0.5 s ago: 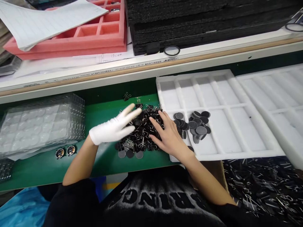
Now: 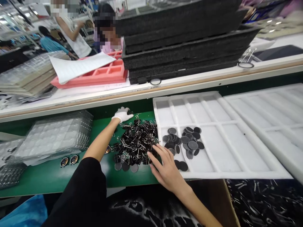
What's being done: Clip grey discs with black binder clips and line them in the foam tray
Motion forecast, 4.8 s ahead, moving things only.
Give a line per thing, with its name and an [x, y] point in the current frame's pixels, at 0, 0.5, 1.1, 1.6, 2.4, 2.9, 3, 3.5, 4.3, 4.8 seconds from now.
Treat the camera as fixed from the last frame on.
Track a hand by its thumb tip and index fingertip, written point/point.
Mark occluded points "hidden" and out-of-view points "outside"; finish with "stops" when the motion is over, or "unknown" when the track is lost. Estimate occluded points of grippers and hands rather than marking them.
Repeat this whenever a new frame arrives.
left hand: [133, 113]/[128, 109] [124, 112]/[126, 116] [132, 114]/[131, 111] [132, 113]/[129, 110] [134, 122]/[132, 122] [138, 121]/[138, 122] [137, 119]/[138, 120] [104, 137]/[106, 131] [110, 155]/[111, 149] [110, 155]/[109, 150]
right hand: [154, 162]/[148, 153] [164, 171]/[155, 165] [161, 169]/[156, 165] stops

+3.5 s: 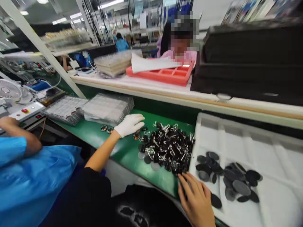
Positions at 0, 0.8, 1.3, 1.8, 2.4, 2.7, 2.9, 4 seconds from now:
grey disc: hidden hidden hidden [218, 180] [169, 164] [173, 162] [174, 161] [181, 157]
round watch case: hidden [135, 139] [134, 138] [155, 142] [169, 166] [173, 164] [174, 163] [181, 159]
black binder clip: hidden [148, 129] [148, 129] [148, 129] [148, 129] [147, 129] [146, 129] [170, 150]
left hand: [143, 124]/[145, 120] [137, 141]/[139, 137] [137, 142]/[137, 137] [156, 141]/[157, 134] [170, 168]/[176, 153] [156, 138]/[155, 136] [149, 129]/[143, 128] [168, 155]/[157, 156]
right hand: [183, 186]/[179, 177] [187, 188]/[184, 179] [222, 196]/[225, 191] [210, 179]/[210, 179] [169, 168]/[168, 158] [172, 163]/[173, 160] [174, 161]/[177, 159] [182, 155]/[180, 153]

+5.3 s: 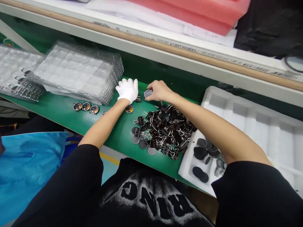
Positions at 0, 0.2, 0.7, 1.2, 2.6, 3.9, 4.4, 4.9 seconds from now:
grey disc: [148, 93] [147, 97] [144, 97] [175, 85] [143, 93] [207, 102] [226, 90] [224, 96]
round watch case: [148, 95] [147, 99] [145, 99] [175, 87] [143, 95] [206, 103] [224, 92] [224, 97]
black binder clip: [138, 98] [139, 99] [140, 98] [167, 89] [149, 91] [214, 106] [233, 93] [229, 98]
black binder clip: hidden hidden hidden hidden [135, 97] [201, 98] [222, 88] [219, 95]
left hand: [136, 81]/[132, 82] [138, 82]/[132, 82] [138, 82]/[133, 82] [164, 82]/[163, 79] [138, 82]/[132, 80] [202, 103]/[200, 97] [224, 97]/[210, 92] [152, 98]/[152, 96]
right hand: [147, 99]/[147, 95] [143, 102]/[147, 98] [140, 103]/[143, 98] [171, 94]/[170, 80] [147, 98]/[142, 91] [237, 108]/[223, 104] [214, 137]/[204, 131] [225, 141]/[224, 137]

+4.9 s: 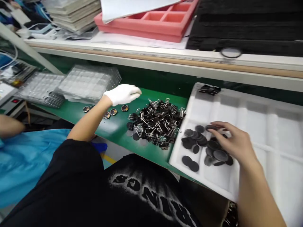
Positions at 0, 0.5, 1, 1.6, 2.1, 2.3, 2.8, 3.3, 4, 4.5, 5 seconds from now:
grey disc: [211, 128] [153, 100] [138, 102] [141, 102] [144, 98] [144, 98] [141, 101] [139, 100] [142, 98] stops
round watch case: [125, 108] [132, 105] [138, 103] [141, 104] [144, 100] [144, 100] [141, 102] [139, 102] [142, 99] stops
black binder clip: hidden hidden hidden [133, 114] [133, 102] [134, 103] [136, 103] [135, 102] [141, 99] [146, 97] [145, 96]
left hand: [139, 96]/[141, 96] [133, 109]/[133, 103] [140, 107]/[137, 102] [135, 114]/[127, 117] [130, 88]/[128, 95] [131, 83]/[129, 87] [135, 91]/[128, 88] [130, 85]/[127, 86] [139, 104]/[133, 109] [129, 90]/[127, 96] [129, 85]/[126, 88]
right hand: [210, 129]/[210, 126] [152, 100]/[152, 98] [140, 103]/[141, 99] [140, 104]/[140, 100] [141, 103]/[142, 91] [145, 104]/[141, 96] [140, 106]/[138, 100] [139, 106]/[136, 100] [146, 95]/[137, 95] [144, 102]/[142, 94] [142, 102]/[141, 97]

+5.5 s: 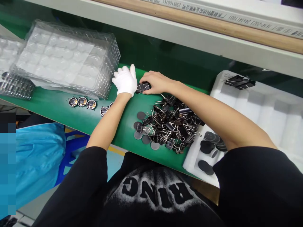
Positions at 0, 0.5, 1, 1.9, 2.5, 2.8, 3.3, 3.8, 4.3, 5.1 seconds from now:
grey disc: [143, 87] [143, 86] [179, 81] [238, 84] [235, 88] stops
grey disc: hidden hidden hidden hidden hidden hidden [210, 136] [169, 96] [140, 92] [152, 83]
round watch case: [143, 89] [143, 88] [179, 83] [238, 85] hidden hidden hidden hidden hidden hidden
round watch case: [112, 106] [112, 106] [112, 106] [112, 106] [112, 106] [112, 106] [125, 100] [137, 94] [139, 94] [152, 85]
black binder clip: [147, 86] [148, 85] [188, 81] [245, 85] hidden hidden hidden hidden hidden hidden
black binder clip: [139, 89] [139, 87] [173, 80] [231, 81] hidden hidden hidden hidden hidden hidden
left hand: [132, 66]/[129, 71] [131, 65]/[133, 71] [166, 65]/[164, 75] [148, 82]/[152, 81] [174, 93]/[165, 95] [171, 89]/[164, 95] [131, 98]/[129, 95] [139, 100]/[134, 93] [144, 98]/[138, 92] [138, 86]/[136, 93]
right hand: [142, 93]/[140, 85] [143, 92]/[141, 85] [181, 84]/[176, 86] [237, 86]/[246, 79] [210, 136]/[205, 129] [208, 138]/[204, 129] [210, 136]/[204, 134] [167, 102]/[167, 96] [141, 95]/[143, 90] [151, 88]/[151, 76]

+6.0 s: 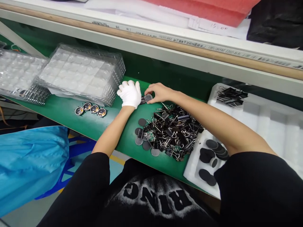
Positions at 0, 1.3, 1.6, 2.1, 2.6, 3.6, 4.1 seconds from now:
grey disc: [148, 98] [156, 89] [164, 88] [154, 97] [155, 98] stops
round watch case: [148, 100] [156, 91] [164, 90] [154, 100] [155, 100] stops
black binder clip: [143, 100] [150, 89] [158, 89] hidden hidden hidden hidden
black binder clip: hidden hidden [154, 110] [145, 103] [144, 102] [143, 100] [146, 102]
left hand: [137, 82]/[132, 85] [159, 111]/[153, 108] [153, 112]/[154, 109] [134, 89]/[140, 88] [137, 84]/[133, 83] [144, 96]/[141, 104] [150, 80]/[146, 85]
right hand: [148, 103]/[144, 97] [154, 96]/[151, 89] [161, 96]/[158, 86] [149, 94]/[155, 94] [158, 103]/[153, 96] stops

